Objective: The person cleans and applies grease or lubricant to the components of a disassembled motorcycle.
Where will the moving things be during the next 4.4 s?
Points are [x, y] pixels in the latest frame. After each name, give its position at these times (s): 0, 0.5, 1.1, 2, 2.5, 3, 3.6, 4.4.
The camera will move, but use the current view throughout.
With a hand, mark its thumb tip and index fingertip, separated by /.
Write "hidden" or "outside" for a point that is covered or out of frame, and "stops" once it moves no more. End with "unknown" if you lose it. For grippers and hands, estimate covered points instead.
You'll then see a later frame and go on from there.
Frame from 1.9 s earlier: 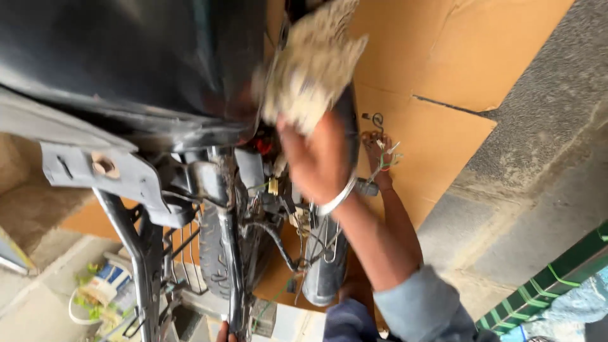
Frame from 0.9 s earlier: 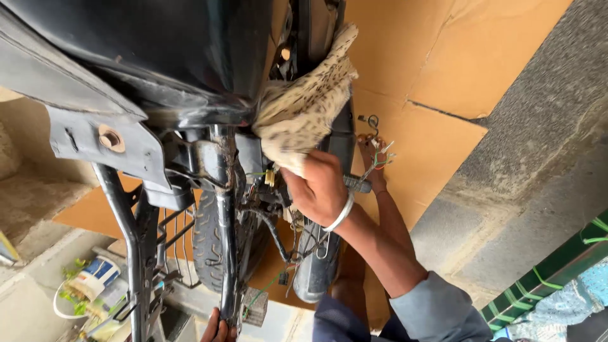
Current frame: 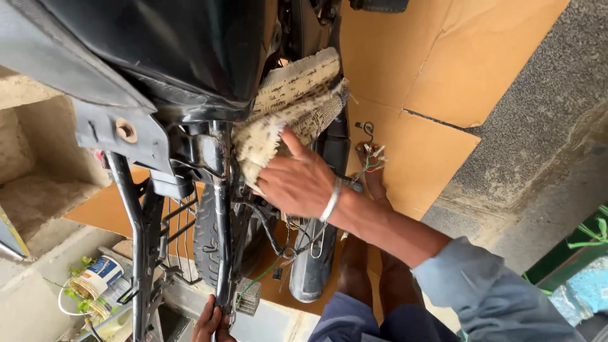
beige patterned cloth rag: [290, 106] [286, 99] [327, 121] [295, 84] [309, 140] [305, 78] [297, 104] [298, 106]
black wiring harness with connectors: [283, 223] [283, 223] [283, 223] [276, 192] [278, 197] [275, 184] [265, 173] [267, 173]
left hand: [225, 315]/[222, 314] [225, 309]/[223, 311] [227, 315]/[211, 311] [299, 216]/[256, 206] [302, 220]/[258, 211] [321, 202]/[291, 191] [267, 171]/[272, 163] [272, 179]/[268, 171]
right hand: [263, 184]/[277, 190] [250, 184]/[266, 169] [377, 151]/[372, 126] [278, 139]/[278, 140] [309, 179]/[302, 174] [286, 125]/[279, 123] [278, 161]/[274, 158] [284, 173]/[278, 163]

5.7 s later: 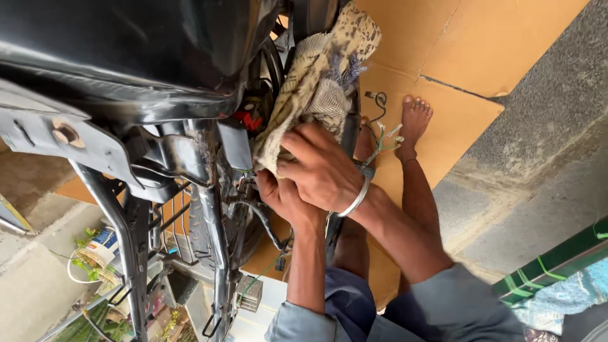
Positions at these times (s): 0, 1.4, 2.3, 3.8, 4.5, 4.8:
beige patterned cloth rag: [316, 84] [314, 94] [323, 84] [360, 38] [325, 73] [353, 39]
black wiring harness with connectors: [257, 175] [268, 159] [264, 151] [281, 157] [282, 162] [287, 160]
left hand: [282, 162]/[279, 150] [279, 151]/[283, 143] [281, 147]/[273, 136] [307, 116]/[287, 105] [305, 119]/[288, 108] [312, 133]/[299, 122]
right hand: [290, 177]/[279, 165] [313, 149]/[300, 128] [322, 142]/[308, 130] [299, 82]/[305, 70] [325, 120]/[303, 96] [311, 77]/[296, 61]

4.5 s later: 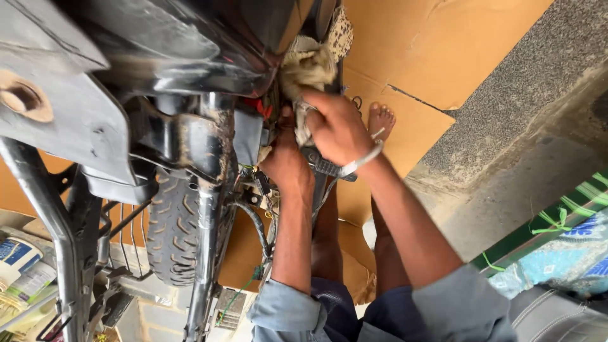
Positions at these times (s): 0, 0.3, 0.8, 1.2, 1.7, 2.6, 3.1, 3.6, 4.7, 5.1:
beige patterned cloth rag: [313, 66] [339, 35] [309, 56] [327, 34] [317, 27] [348, 85] [340, 99] [317, 77] [328, 68] [329, 64]
black wiring harness with connectors: [264, 158] [269, 157] [263, 152] [266, 146] [260, 137] [275, 157] [259, 159] [273, 144] [271, 170] [271, 170]
left hand: [289, 113]/[269, 102] [293, 129]/[279, 117] [291, 133]/[266, 116] [294, 133]/[273, 120] [293, 123]/[269, 110] [327, 146]/[317, 123] [311, 148]/[299, 136] [288, 125]/[295, 123] [306, 153]/[298, 141] [328, 225]/[327, 211]
right hand: [310, 115]/[288, 89] [294, 70]/[279, 52] [312, 108]/[300, 103] [285, 69]/[281, 41] [299, 92]/[298, 66] [357, 127]/[355, 120] [339, 109]/[334, 94] [295, 88]/[294, 82] [279, 65]/[272, 57] [282, 65]/[268, 54]

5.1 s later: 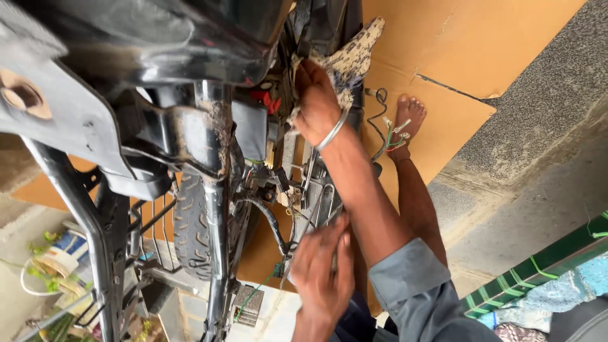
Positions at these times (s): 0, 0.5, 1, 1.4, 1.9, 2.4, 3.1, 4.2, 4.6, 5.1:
beige patterned cloth rag: [344, 65] [322, 99] [342, 65] [334, 59] [319, 18] [327, 59] [310, 82] [328, 59] [313, 85] [333, 49]
left hand: [341, 236]/[339, 222] [301, 271]/[303, 261] [290, 267]/[291, 256] [286, 274]/[288, 263] [291, 269]/[292, 255] [334, 258]/[338, 239] [348, 260]/[356, 242] [332, 252]/[340, 236] [330, 258]/[338, 242] [332, 264]/[344, 241]
right hand: [295, 69]/[281, 57] [290, 116]/[276, 106] [301, 62]/[296, 50] [335, 77]/[325, 56] [297, 78]/[285, 36] [309, 108]/[290, 80] [296, 127]/[284, 120] [303, 62]/[289, 67] [302, 101]/[289, 104] [318, 89]/[312, 81]

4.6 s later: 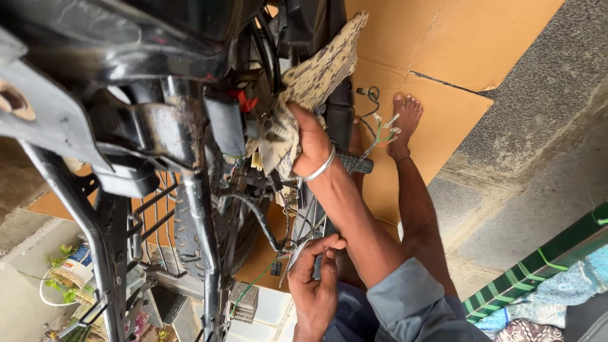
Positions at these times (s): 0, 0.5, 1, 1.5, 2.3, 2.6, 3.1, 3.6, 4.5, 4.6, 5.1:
beige patterned cloth rag: [304, 90] [320, 55] [308, 52] [346, 40] [294, 24] outside [329, 8] outside outside outside outside
left hand: [327, 255]/[334, 240] [329, 261]/[339, 238] [329, 262]/[340, 239] [333, 259]/[342, 241] [325, 267]/[330, 245] [329, 272]/[338, 253] [326, 270]/[336, 250] [328, 272]/[338, 250] [329, 270]/[337, 244] [328, 271]/[337, 246] [329, 284]/[342, 258]
right hand: [294, 106]/[282, 109] [307, 93]/[302, 85] [285, 101]/[294, 109] [273, 47]/[272, 40] [303, 27]/[297, 26] [297, 47]/[290, 26] [285, 65]/[277, 67] outside outside outside outside

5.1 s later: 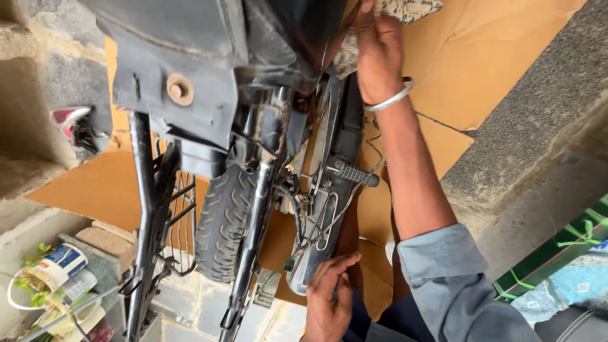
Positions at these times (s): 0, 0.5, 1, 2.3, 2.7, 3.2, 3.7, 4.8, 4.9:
beige patterned cloth rag: [389, 14] [386, 166] [353, 192] [330, 110] [323, 137] [328, 149] [334, 166] [350, 165] [370, 183]
black wiring harness with connectors: [291, 186] [291, 186] [297, 196] [302, 197] [298, 192] [287, 199] [297, 191] [294, 200] [296, 199]
left hand: [340, 281]/[353, 257] [312, 235]/[291, 214] [308, 228]/[300, 211] [313, 227]/[302, 204] [311, 240]/[302, 213] [285, 232]/[278, 210] [296, 208]/[293, 196] [298, 227]/[292, 208] [296, 237]/[292, 215]
right hand: [366, 10]/[359, 43] [454, 202]/[419, 162] [365, 216]/[359, 197] [298, 139]/[297, 131] [303, 178]/[304, 175] [304, 198]/[311, 186] [309, 223]/[307, 195] [352, 221]/[349, 218] [390, 212]/[381, 204]

